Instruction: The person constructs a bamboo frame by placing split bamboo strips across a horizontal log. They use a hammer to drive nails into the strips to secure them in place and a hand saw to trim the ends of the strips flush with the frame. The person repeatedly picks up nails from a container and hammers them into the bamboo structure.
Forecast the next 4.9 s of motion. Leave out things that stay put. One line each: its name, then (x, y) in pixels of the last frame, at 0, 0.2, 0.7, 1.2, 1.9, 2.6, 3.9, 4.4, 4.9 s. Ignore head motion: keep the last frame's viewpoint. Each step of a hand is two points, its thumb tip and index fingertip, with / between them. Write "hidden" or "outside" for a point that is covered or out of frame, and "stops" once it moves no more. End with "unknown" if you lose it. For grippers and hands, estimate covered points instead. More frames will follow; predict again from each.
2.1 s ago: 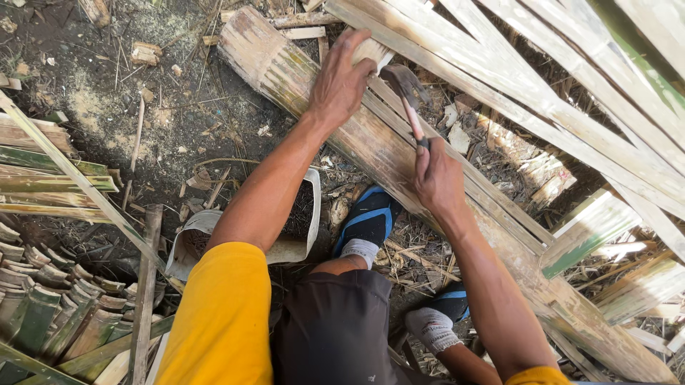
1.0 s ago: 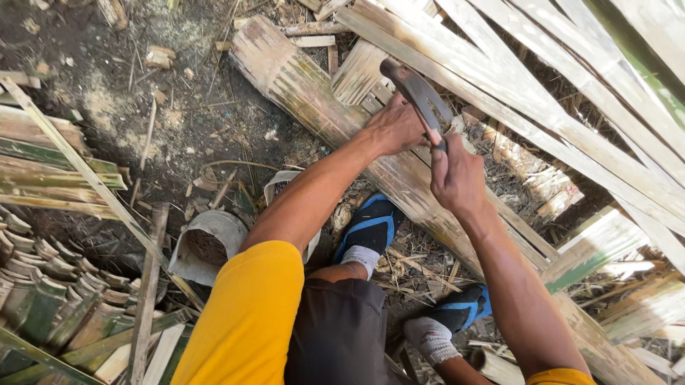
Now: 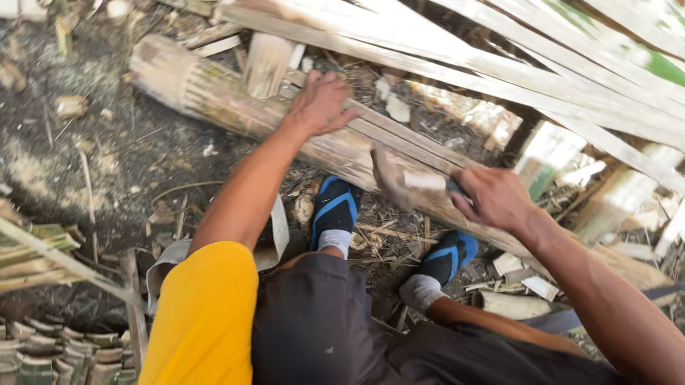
claw hammer: (423, 182) (434, 241) (413, 249) (412, 240) stops
machete with blue handle: hidden hidden hidden hidden hidden hidden outside outside (575, 342)
split bamboo strip: hidden hidden hidden outside (468, 164) (484, 184) hidden outside (523, 194)
left hand: (354, 114)/(345, 101) (371, 111)/(365, 95) outside (522, 44)/(525, 15) (456, 164)/(475, 148) (352, 113)/(354, 100) unknown
right hand: (451, 192)/(458, 183) (463, 251)/(468, 238) (441, 266)/(441, 254) (507, 220)/(504, 210) (580, 220)/(572, 217) (587, 233)/(588, 227) outside (504, 367)/(509, 369) (516, 338)/(514, 334)

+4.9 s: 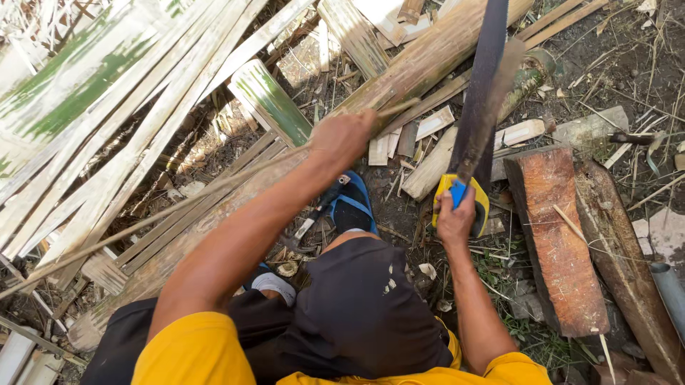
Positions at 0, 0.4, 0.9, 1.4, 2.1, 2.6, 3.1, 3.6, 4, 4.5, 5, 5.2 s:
machete with blue handle: (487, 123) (395, 99) (374, 92) (405, 103) (421, 102) (421, 102) (421, 102) (421, 102) (421, 102) (421, 102) (433, 107) (447, 113)
split bamboo strip: (214, 187) (206, 174) (206, 174) (38, 79) (158, 155) (194, 179) (230, 184) (233, 176) (256, 153) (267, 135) stops
left hand: (362, 128)/(363, 117) (312, 140)/(321, 132) (312, 137)/(318, 133) (240, 83)/(246, 70) outside (36, 306)/(32, 286) (157, 238)/(154, 237) (178, 232)/(170, 224) (207, 210)/(192, 187) (264, 152)/(253, 141) stops
right hand: (448, 188)/(453, 183) (398, 168)/(405, 158) (378, 152)/(386, 147) (419, 169)/(436, 148) (303, 162)/(303, 135) (238, 166)/(209, 133) (309, 132)/(314, 119) (298, 122)/(313, 102) (281, 134)/(294, 116) (284, 128)/(288, 109) (432, 188)/(451, 176) (440, 194)/(454, 191)

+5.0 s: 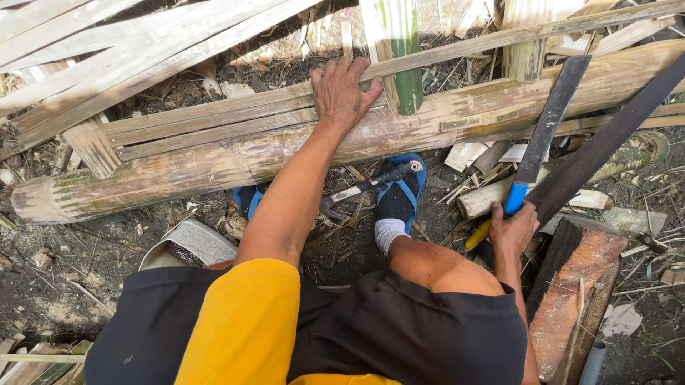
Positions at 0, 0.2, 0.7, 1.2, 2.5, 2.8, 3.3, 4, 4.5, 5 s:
machete with blue handle: (547, 128) (557, 143) (580, 201) stops
hand saw with yellow handle: (594, 150) (594, 150) (589, 158) (673, 224) (564, 98) (528, 143) (512, 155) (516, 111) (645, 89) (553, 111)
split bamboo strip: (391, 66) (389, 65) (402, 58) (446, 83) (384, 97) (367, 93) (362, 88) (285, 116) (113, 49) (228, 110)
left hand: (378, 82)/(365, 69) (378, 81)/(364, 69) (382, 79)/(368, 65) (461, 91)/(445, 88) (486, 107)/(455, 110) (478, 100)/(448, 105) (479, 99)/(447, 104) (472, 103)/(439, 108) (313, 62)/(325, 32) (326, 86)/(334, 46)
right hand: (496, 204)/(521, 203) (500, 213)/(513, 216) (482, 241)/(503, 241) (472, 270)/(503, 260) (476, 203)/(475, 206) (468, 259)/(468, 255) (464, 274)/(467, 264) (465, 213)/(460, 213) (530, 185)/(543, 190) (396, 101)/(398, 78)

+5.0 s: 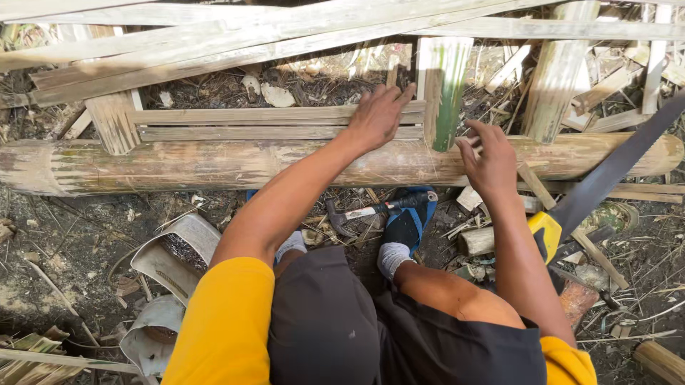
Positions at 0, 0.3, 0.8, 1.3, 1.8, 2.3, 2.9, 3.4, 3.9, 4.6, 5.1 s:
claw hammer: (362, 212) (362, 212) (362, 212) (362, 212) (362, 212) (372, 216) (432, 204) (467, 146) (454, 135) (463, 128) (454, 121)
split bamboo strip: (278, 114) (288, 116) (287, 112) (288, 109) (286, 109) (288, 104) (288, 104) (286, 101) (284, 100) (282, 106) (289, 97)
left hand: (391, 117)/(409, 83) (290, 114)/(287, 89) (242, 109)/(227, 101) (228, 116)/(214, 96) (206, 259)/(202, 255) (198, 264)/(197, 262) (410, 104)/(414, 97) (425, 97)/(428, 89) (423, 94)/(426, 88) (402, 95)/(424, 60) (251, 180)/(254, 169)
right hand: (461, 147)/(469, 127) (419, 115)/(421, 99) (420, 114)/(423, 104) (422, 114)/(424, 103) (423, 111)/(427, 100) (391, 215)/(392, 205) (444, 215)/(450, 199) (472, 170)/(477, 157) (463, 156)/(467, 148) (462, 154)/(465, 145) (449, 147)/(455, 147)

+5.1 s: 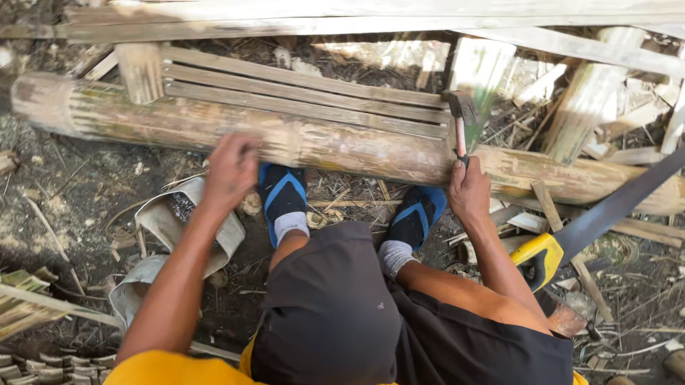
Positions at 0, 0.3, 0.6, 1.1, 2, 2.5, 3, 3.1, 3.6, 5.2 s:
claw hammer: (460, 134) (373, 89) (289, 64) (260, 68) (222, 63) (261, 60) (228, 58) (201, 40) (262, 73) (346, 177)
split bamboo strip: (305, 80) (305, 80) (305, 80) (305, 80) (281, 65) (321, 69) (336, 74) stops
left hand: (252, 157)/(257, 146) (205, 224)/(206, 214) (207, 224)/(209, 218) (148, 125)/(147, 117) (155, 50)/(150, 46) (245, 61)/(239, 53) (230, 55)/(231, 57) (232, 60)/(235, 64) (234, 65)/(241, 69) outside
right hand: (456, 158)/(461, 160) (383, 121)/(397, 121) (301, 86)/(321, 89) (260, 94)/(279, 98) (218, 86)/(230, 85) (236, 83)/(243, 85) (219, 74)/(225, 68) (203, 61)/(212, 57) (218, 79)/(220, 67) (401, 166)/(399, 160)

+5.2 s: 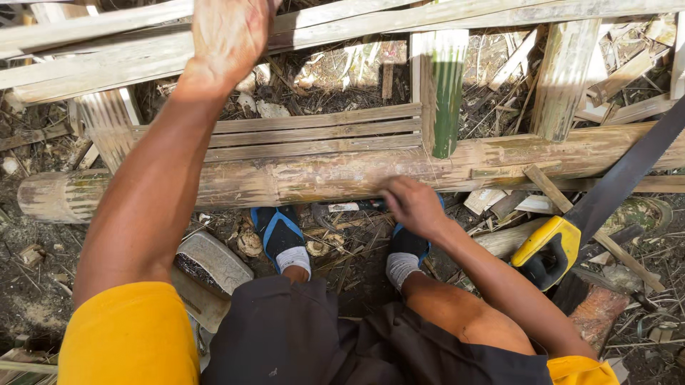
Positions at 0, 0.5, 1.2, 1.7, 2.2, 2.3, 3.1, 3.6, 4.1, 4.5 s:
hand saw with yellow handle: (610, 187) (610, 187) (610, 187) (610, 187) (610, 187) (610, 187) (596, 215) (680, 266) (614, 244) (618, 251)
split bamboo strip: (139, 18) (371, 114) (359, 111) (435, 101) (434, 96) (436, 96) (437, 93) (468, 123) (496, 168) (503, 170)
left hand: (271, 9)/(266, 22) (337, 126)/(336, 95) (289, 123)/(293, 102) (402, 126)/(406, 91) (413, 111)/(409, 91) (414, 111)/(409, 92) (413, 108)/(404, 90) (448, 133)/(437, 120) (520, 173)/(488, 175) (520, 171)/(488, 171)
right hand: (386, 192)/(384, 187) (499, 104)/(491, 107) (472, 100)/(476, 102) (461, 97)/(465, 104) (496, 186)/(511, 168) (493, 198)/(492, 188) (499, 273)/(512, 271) (532, 292)/(551, 295) (502, 306)/(500, 300) (496, 316)/(497, 309)

